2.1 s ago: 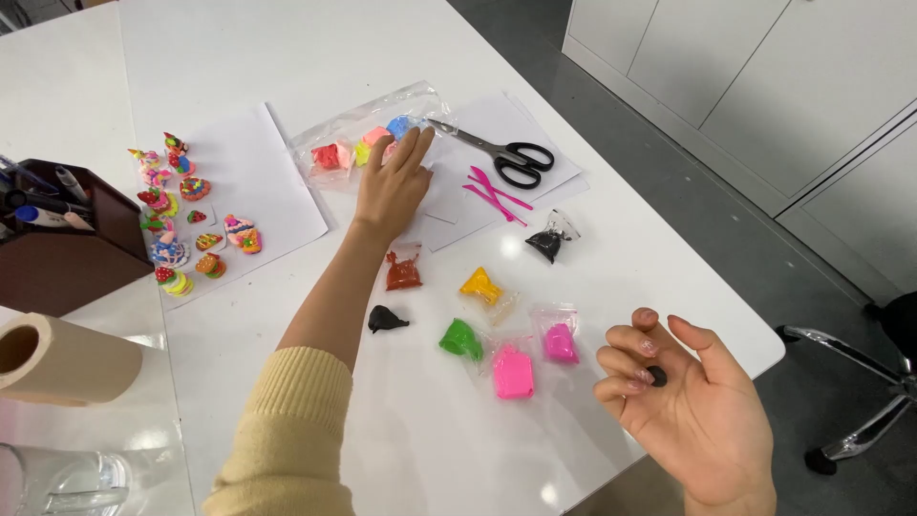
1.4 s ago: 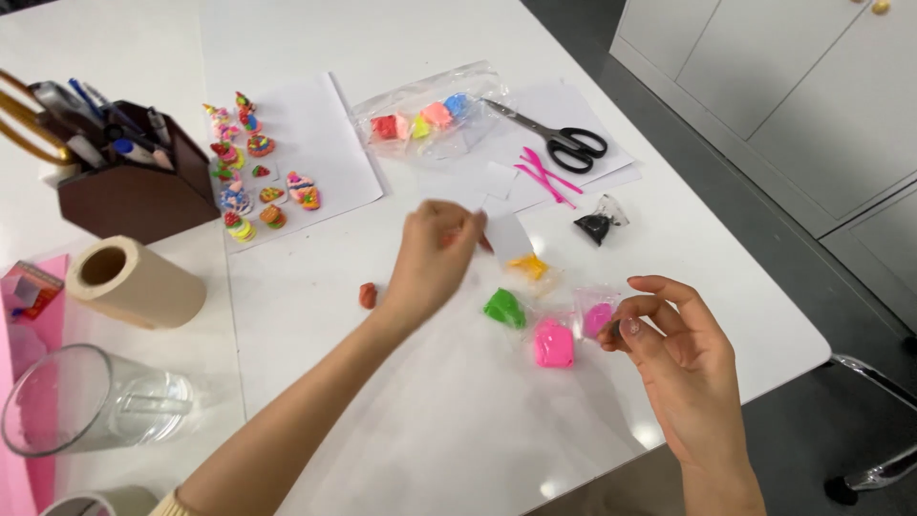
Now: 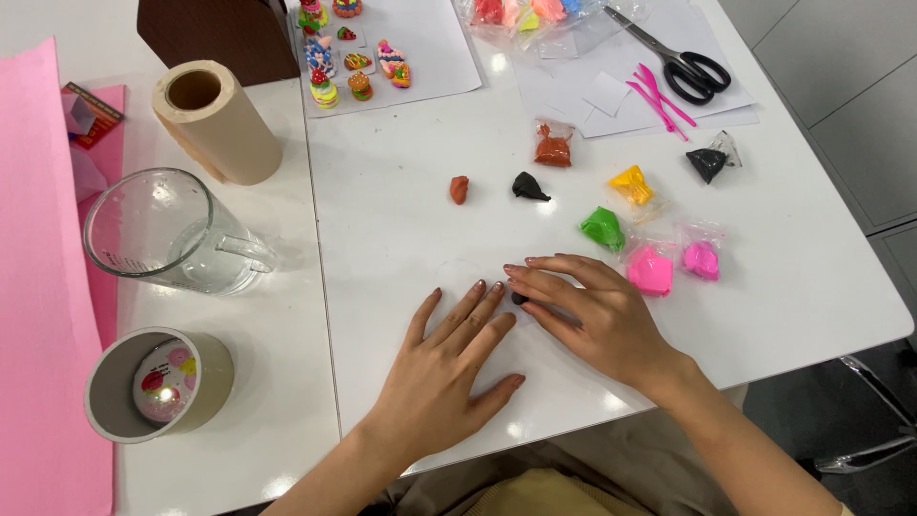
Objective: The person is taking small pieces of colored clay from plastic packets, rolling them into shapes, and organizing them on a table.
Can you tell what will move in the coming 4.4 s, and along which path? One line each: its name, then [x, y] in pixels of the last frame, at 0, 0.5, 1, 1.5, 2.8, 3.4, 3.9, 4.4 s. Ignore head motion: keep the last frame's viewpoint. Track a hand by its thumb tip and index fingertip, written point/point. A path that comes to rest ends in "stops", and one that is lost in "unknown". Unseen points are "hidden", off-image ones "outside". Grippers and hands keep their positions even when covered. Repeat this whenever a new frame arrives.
left hand: [519, 376]/[511, 322] [523, 372]/[521, 301] [518, 373]/[495, 286] [519, 375]/[482, 269] [520, 368]/[483, 258] stops
right hand: [525, 297]/[514, 274] [552, 315]/[546, 234] [562, 318]/[530, 295] [587, 308]/[568, 236] [560, 329]/[538, 256] [557, 341]/[529, 303] [570, 326]/[536, 275] [559, 340]/[534, 274]

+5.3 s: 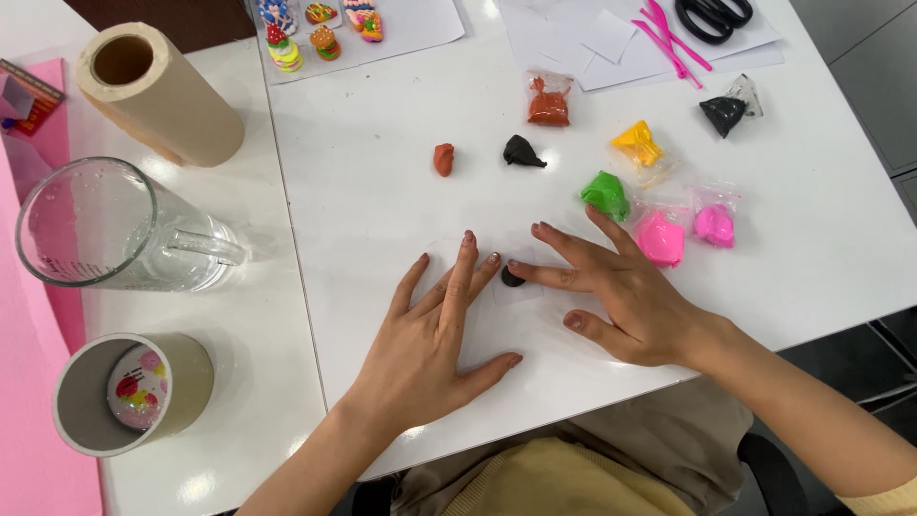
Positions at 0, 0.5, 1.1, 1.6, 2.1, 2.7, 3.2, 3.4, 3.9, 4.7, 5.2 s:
black clay disc: [512, 275] [512, 276] [498, 253] stops
black clay lump: [521, 152] [521, 152] [521, 152] [511, 180] [517, 147] [507, 175] [506, 178] [495, 171] [532, 143] [553, 145] [560, 144]
left hand: [518, 356]/[472, 243] [519, 358]/[473, 245] [503, 308]/[477, 233] [523, 192]/[490, 118] [456, 176]/[443, 120] [514, 180]/[507, 156] [517, 177]/[509, 163] [503, 170]/[499, 154] [538, 144]/[528, 126] [557, 128]/[543, 130] [558, 132]/[543, 135]
right hand: [559, 317]/[537, 241] [557, 334]/[539, 242] [548, 181]/[563, 146] [522, 191]/[524, 177] [532, 156]/[541, 145] [526, 184]/[522, 169] [530, 173]/[528, 161] [606, 95]/[601, 84] [578, 124]/[586, 100] [560, 146]/[565, 125] [549, 160]/[557, 118]

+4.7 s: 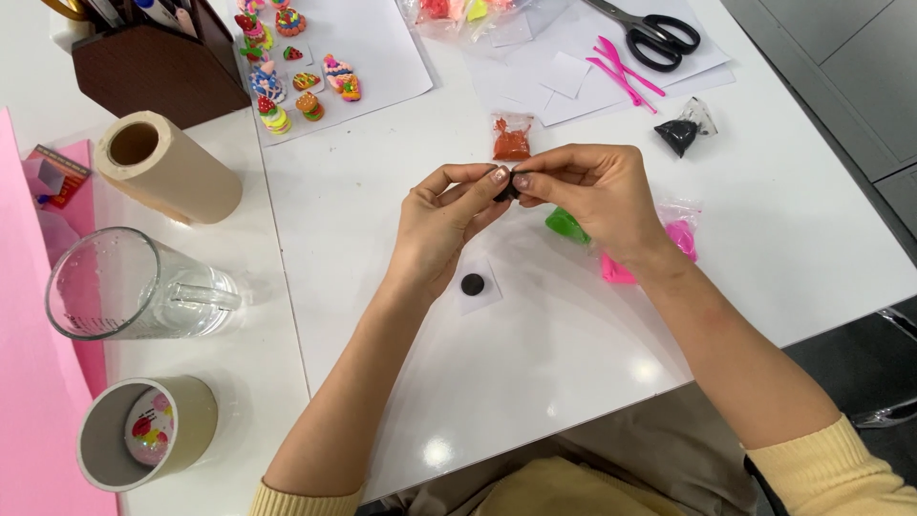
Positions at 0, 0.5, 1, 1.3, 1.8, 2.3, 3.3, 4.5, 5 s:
black clay lump: [507, 186] [511, 185] [501, 194] [486, 196] stops
small black clay ball: hidden hidden [582, 116] [556, 150] [512, 280] hidden hidden hidden [481, 253]
left hand: [506, 172]/[499, 172] [508, 176]/[499, 177] [507, 189]/[497, 185] [490, 198]/[473, 163] [478, 187]/[538, 175] [491, 215]/[587, 166] [470, 225]/[536, 178] [425, 170]/[495, 129] [455, 180]/[514, 177]
right hand: [517, 185]/[519, 166] [505, 199]/[509, 161] [574, 123]/[575, 111] [544, 165]/[541, 135] [537, 305]/[504, 261] [513, 381]/[496, 241] [447, 307]/[393, 195] [449, 257]/[405, 160] [463, 250]/[436, 139]

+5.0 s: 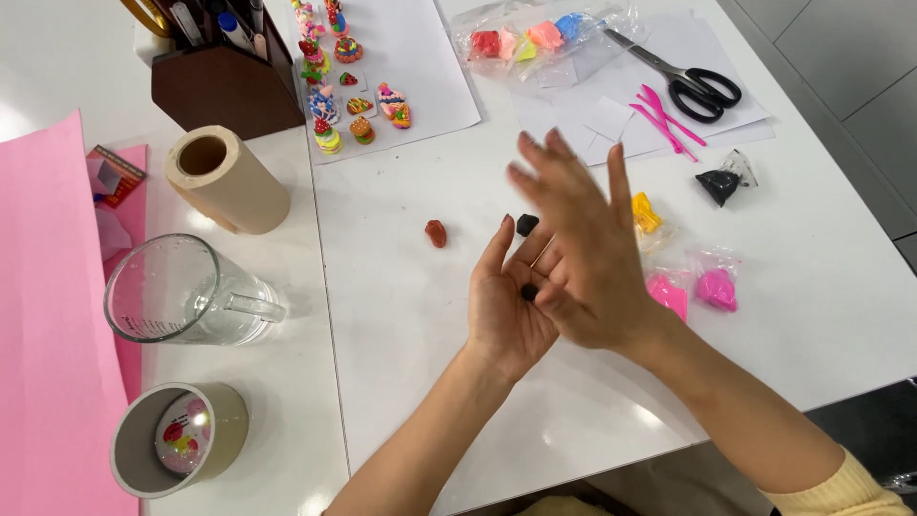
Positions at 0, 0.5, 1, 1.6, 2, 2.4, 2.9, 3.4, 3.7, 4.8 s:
small white paper square: hidden hidden hidden [514, 325] [513, 317] [511, 325] [517, 313] [547, 285] stops
small black clay ball: [529, 291] [519, 294] [510, 313] [510, 313] [508, 312] [508, 315] [514, 310] [541, 279] stops
pink clay packet: [668, 297] [668, 297] [668, 297] [668, 297] [668, 297] [668, 297] [668, 297] [691, 262] stops
left hand: [509, 218]/[567, 219] [467, 201]/[543, 180] [494, 340]/[482, 256] [499, 338]/[496, 293] [499, 338]/[496, 293] [498, 338]/[495, 292] [504, 333]/[499, 288] [528, 303]/[524, 261] stops
right hand: [534, 294]/[509, 182] [522, 292]/[518, 283] [521, 314]/[515, 303] [519, 313]/[510, 303] [523, 334]/[515, 281] [541, 375]/[524, 312] [568, 356]/[543, 279] [583, 330]/[569, 269] [577, 335]/[558, 281] [582, 329]/[562, 275]

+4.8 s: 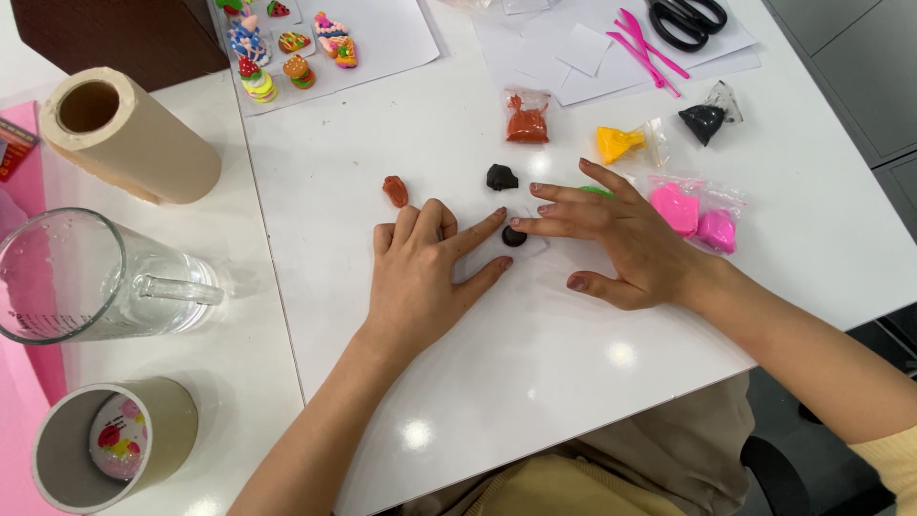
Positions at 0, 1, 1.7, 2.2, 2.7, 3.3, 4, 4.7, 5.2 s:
brown clay lump: [396, 191] [396, 191] [395, 188] [450, 223] [464, 226] [473, 217] [451, 230] [465, 166] [465, 166]
small brown clay piece: hidden hidden hidden hidden hidden hidden [503, 192] [533, 156] hidden
left hand: [501, 261]/[496, 215] [500, 260]/[494, 215] [408, 202]/[394, 175] [463, 220]/[459, 210] [477, 221]/[473, 209] [469, 224]/[470, 212] [475, 229]/[462, 215] [440, 127]/[422, 91] [482, 151]/[558, 134]
right hand: [560, 286]/[536, 228] [563, 294]/[535, 237] [559, 230]/[549, 202] [462, 241]/[455, 209] [484, 225]/[479, 218] [516, 186]/[508, 183] [509, 193]/[496, 177] [535, 156]/[536, 134] [561, 300]/[544, 246]

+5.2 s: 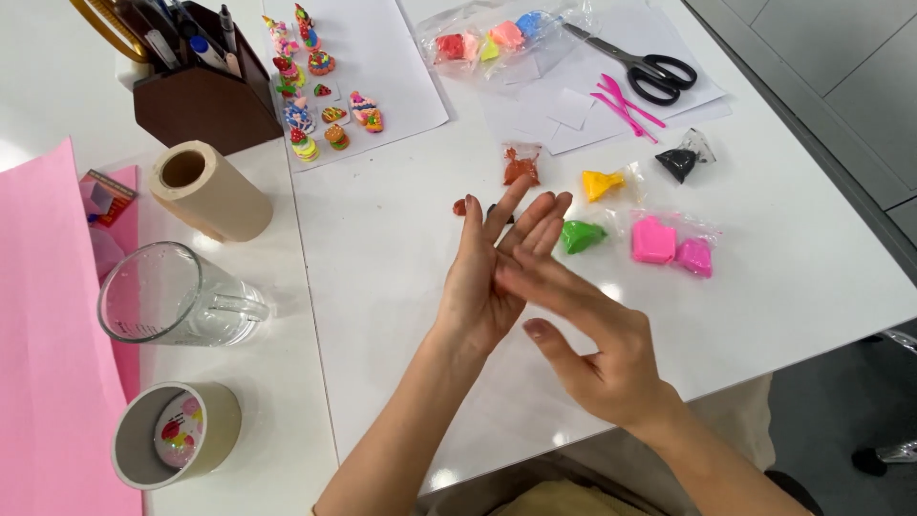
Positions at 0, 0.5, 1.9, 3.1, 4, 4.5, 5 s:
small brown clay piece: hidden hidden hidden hidden [543, 295] [542, 318] [543, 311]
left hand: [470, 195]/[535, 180] [476, 210]/[549, 166] [476, 229]/[515, 197] [514, 229]/[574, 244] [532, 302]/[547, 270] [541, 313]/[538, 278] [543, 313]/[531, 258]
right hand: [526, 307]/[510, 264] [530, 335]/[474, 214] [542, 227]/[499, 135] [522, 213]/[499, 190] [542, 306]/[552, 259] [528, 330]/[532, 281] [525, 317]/[538, 276]

